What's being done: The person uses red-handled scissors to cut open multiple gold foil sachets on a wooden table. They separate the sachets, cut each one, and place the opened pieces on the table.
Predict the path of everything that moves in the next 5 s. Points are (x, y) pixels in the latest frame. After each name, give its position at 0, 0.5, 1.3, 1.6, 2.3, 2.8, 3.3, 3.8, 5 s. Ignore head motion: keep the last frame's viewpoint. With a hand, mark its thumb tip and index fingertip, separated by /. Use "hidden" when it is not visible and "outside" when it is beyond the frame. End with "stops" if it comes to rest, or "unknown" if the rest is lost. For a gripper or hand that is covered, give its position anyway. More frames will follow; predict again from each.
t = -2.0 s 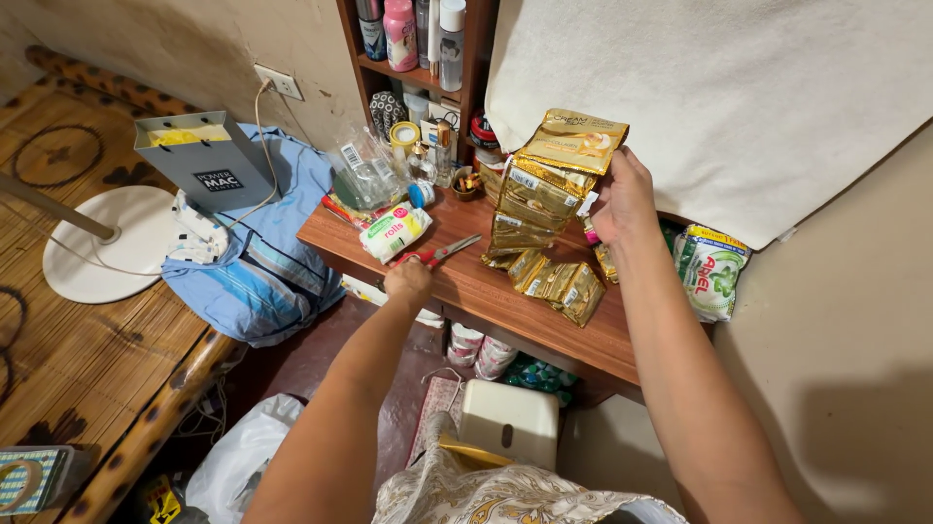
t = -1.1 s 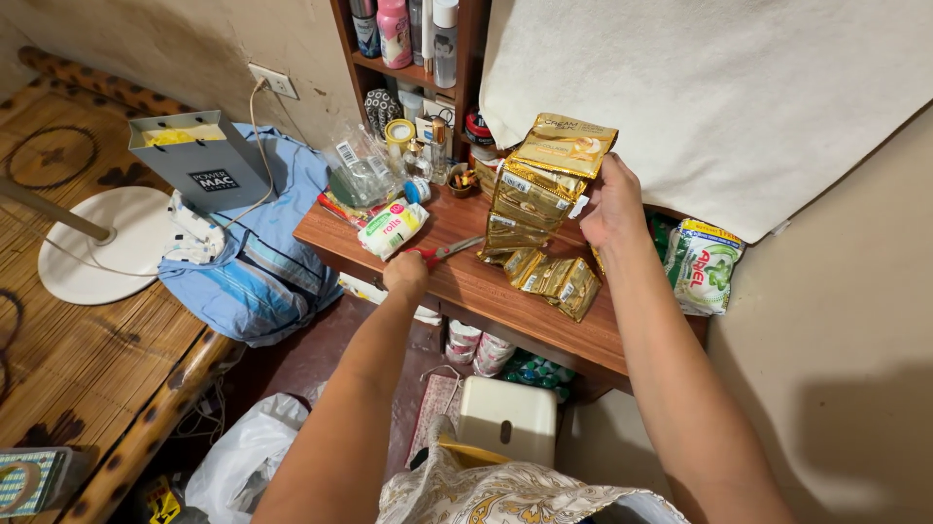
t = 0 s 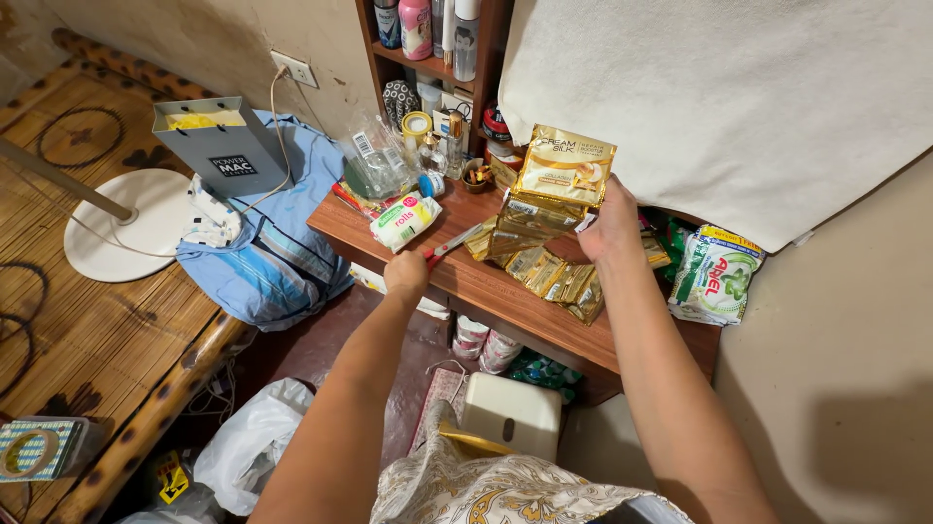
red-handled scissors: (443, 249) (414, 271) stops
long strip of gold foil sachets: (539, 218) (561, 188) (537, 178) (554, 189) (525, 226) (525, 221) (512, 231) stops
left hand: (425, 260)/(421, 265) (546, 180)/(517, 142) (539, 73)/(540, 80) (556, 149)/(535, 117) (527, 134)/(539, 138) (497, 149)/(520, 138) (518, 156)/(520, 167) (494, 163)/(511, 168) (506, 151)/(518, 162)
right hand: (595, 167)/(579, 159) (614, 133)/(606, 127) (589, 144)/(592, 144) (594, 141)/(599, 143) (533, 187)/(534, 179) (534, 185)/(535, 182) (543, 172)/(543, 172) (515, 197)/(519, 183) (536, 168)/(533, 176)

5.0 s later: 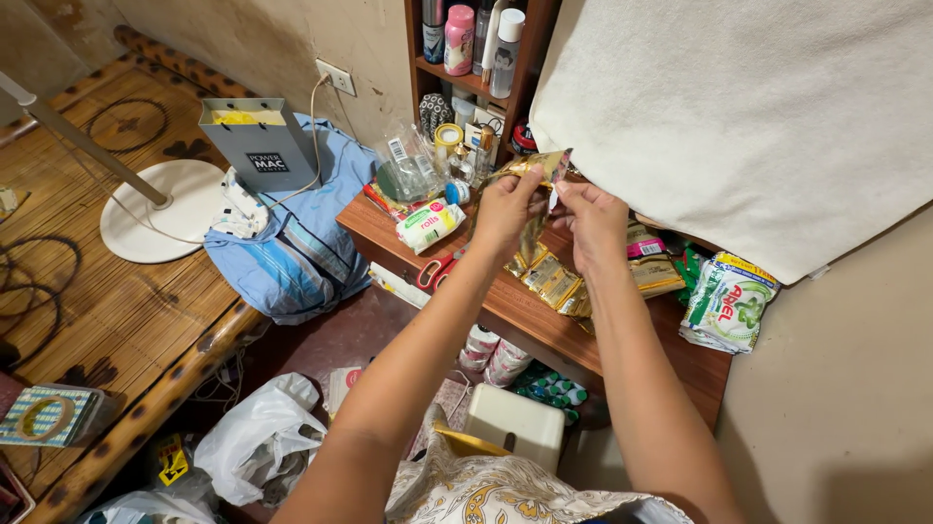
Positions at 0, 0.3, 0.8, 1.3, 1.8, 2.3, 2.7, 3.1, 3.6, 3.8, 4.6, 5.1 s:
long strip of gold foil sachets: (534, 237) (534, 244) (530, 243) (527, 245) (525, 244) (537, 262) (523, 241) (512, 232) (512, 228) (511, 225) (565, 258) (562, 242)
left hand: (534, 167)/(544, 179) (543, 179)/(538, 193) (532, 186)/(529, 198) (529, 191)/(526, 195) (524, 177)/(532, 187) (543, 212)/(533, 198) (527, 198)/(527, 187) (520, 187)/(524, 156) (507, 140)/(523, 154) (515, 106)/(535, 123) (512, 211)/(533, 246) (489, 195)/(493, 190)
right hand: (560, 185)/(556, 192) (554, 184)/(548, 189) (549, 187)/(543, 193) (560, 184)/(555, 192) (558, 179)/(552, 186) (557, 176)/(551, 184) (577, 172)/(555, 185) (606, 140)/(558, 162) (581, 132)/(567, 134) (550, 162)/(583, 109) (597, 183)/(585, 179) (612, 246)/(598, 243)

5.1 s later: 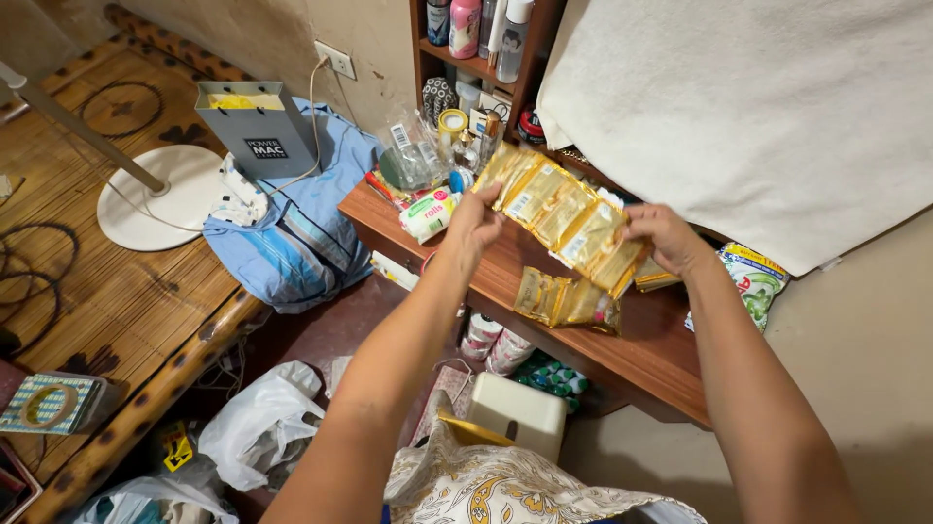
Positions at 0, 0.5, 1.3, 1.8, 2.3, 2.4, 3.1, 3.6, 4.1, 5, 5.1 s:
red-handled scissors: (430, 262) (447, 253) (461, 246) (479, 253) (494, 272) (496, 270) (507, 256) (505, 255) (503, 256) (513, 254) (513, 253)
long strip of gold foil sachets: (571, 227) (559, 247) (568, 254) (592, 252) (588, 247) (588, 250) (586, 256) (582, 256) stops
left hand: (497, 178)/(501, 173) (519, 173)/(518, 157) (448, 265)/(442, 267) (477, 287)/(478, 287) (498, 298)/(465, 326) (498, 298)/(458, 323) (514, 282)/(458, 302) (515, 280)/(461, 302) (506, 284)/(464, 299) (515, 278)/(464, 302) (518, 275)/(466, 298)
right hand: (623, 231)/(608, 228) (568, 214)/(565, 204) (577, 228)/(575, 203) (604, 203)/(603, 165) (599, 194)/(588, 161) (597, 196)/(584, 161) (591, 205)/(576, 171) (585, 207)/(568, 172) (584, 208)/(566, 174) (573, 217)/(555, 182) (571, 217)/(552, 183)

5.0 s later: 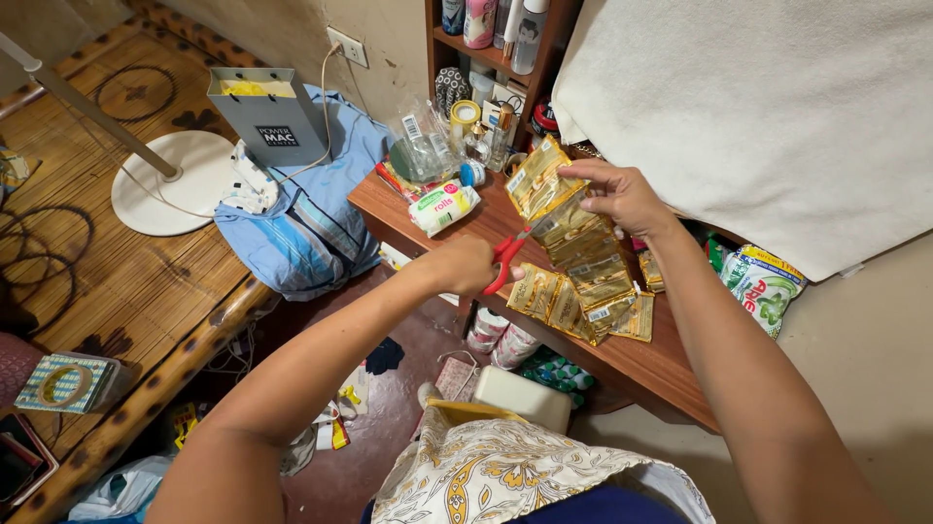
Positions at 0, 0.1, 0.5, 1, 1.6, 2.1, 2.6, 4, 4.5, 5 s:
red-handled scissors: (515, 245) (515, 244) (518, 239) (525, 236) (514, 240) (470, 230) (429, 224) (481, 176) (505, 261) (516, 255)
long strip of gold foil sachets: (586, 247) (586, 247) (584, 252) (583, 256) (583, 259) (566, 273) (577, 278) (594, 240) stops
gold foil sachet: hidden hidden hidden hidden (537, 183) (514, 209) (482, 231) (492, 229) stops
left hand: (520, 270)/(467, 293) (523, 267)/(469, 289) (529, 267)/(473, 287) (537, 258)/(485, 282) (521, 263)/(477, 275) (484, 222)/(494, 235) (466, 236)/(456, 233) (506, 193)/(504, 190) (511, 291)/(463, 306) (525, 280)/(469, 299)
right hand: (582, 208)/(564, 171) (580, 208)/(561, 172) (574, 210)/(553, 176) (570, 214)/(547, 179) (571, 216)/(553, 177) (549, 241)/(533, 204) (576, 246)/(566, 209) (612, 208)/(602, 175) (619, 199)/(610, 164) (611, 204)/(601, 169)

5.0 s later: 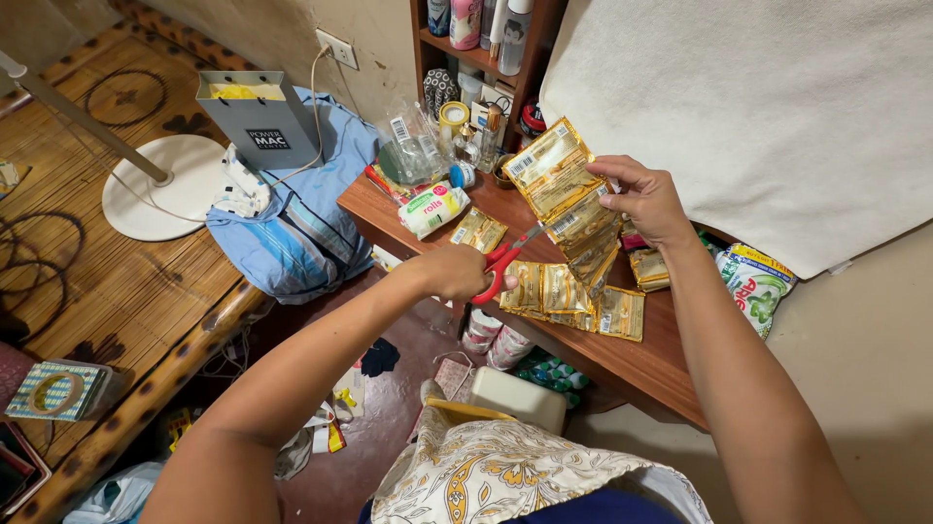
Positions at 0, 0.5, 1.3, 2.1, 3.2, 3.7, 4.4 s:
red-handled scissors: (507, 255) (511, 248) (522, 240) (526, 250) (489, 244) (445, 230) (496, 160)
long strip of gold foil sachets: (582, 236) (581, 237) (578, 240) (577, 249) (557, 276) (577, 262) (577, 224)
gold foil sachet: hidden hidden hidden (545, 202) (534, 233) (483, 223) (480, 218)
left hand: (516, 279)/(461, 299) (519, 274)/(474, 294) (527, 268)/(478, 290) (537, 274)/(493, 287) (515, 235)/(523, 246) (461, 237)/(454, 233) (548, 166)/(549, 156)
right hand: (601, 204)/(590, 169) (597, 204)/(586, 170) (590, 211)/(575, 170) (594, 216)/(577, 185) (560, 253)/(547, 224) (589, 228)/(585, 189) (612, 210)/(613, 157)

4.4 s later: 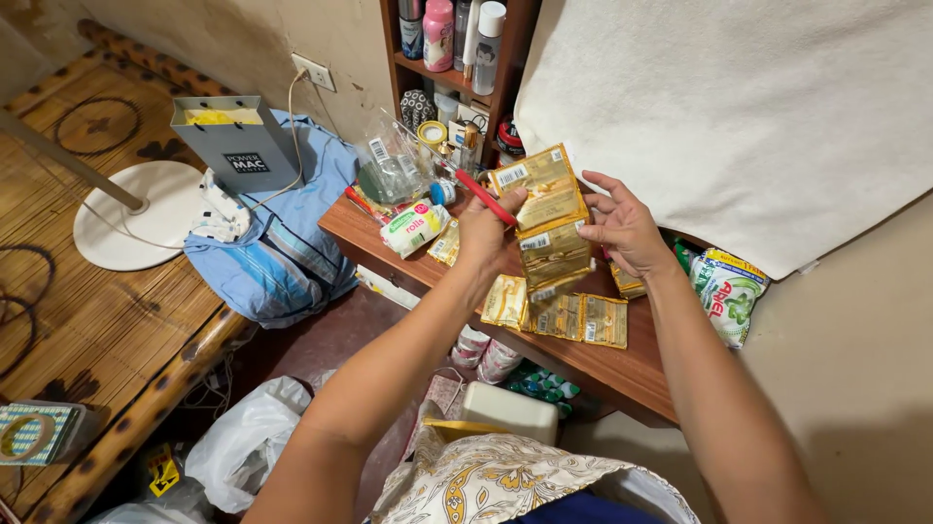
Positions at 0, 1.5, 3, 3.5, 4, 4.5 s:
red-handled scissors: (471, 185) (489, 267) (501, 260) (508, 260) (491, 259) (461, 242)
long strip of gold foil sachets: (551, 245) (555, 247) (547, 259) (549, 263) (547, 262) (531, 292)
gold foil sachet: hidden (528, 181) (513, 196) (523, 196) (533, 186) (503, 224)
left hand: (521, 190)/(522, 180) (495, 298)/(445, 313) (513, 286)/(459, 310) (517, 285)/(475, 302) (498, 284)/(452, 302) (478, 240)/(489, 243)
right hand: (583, 230)/(582, 179) (583, 222)/(569, 187) (562, 232)/(544, 198) (564, 234)/(548, 198) (565, 238)/(553, 192) (532, 268)/(513, 229)

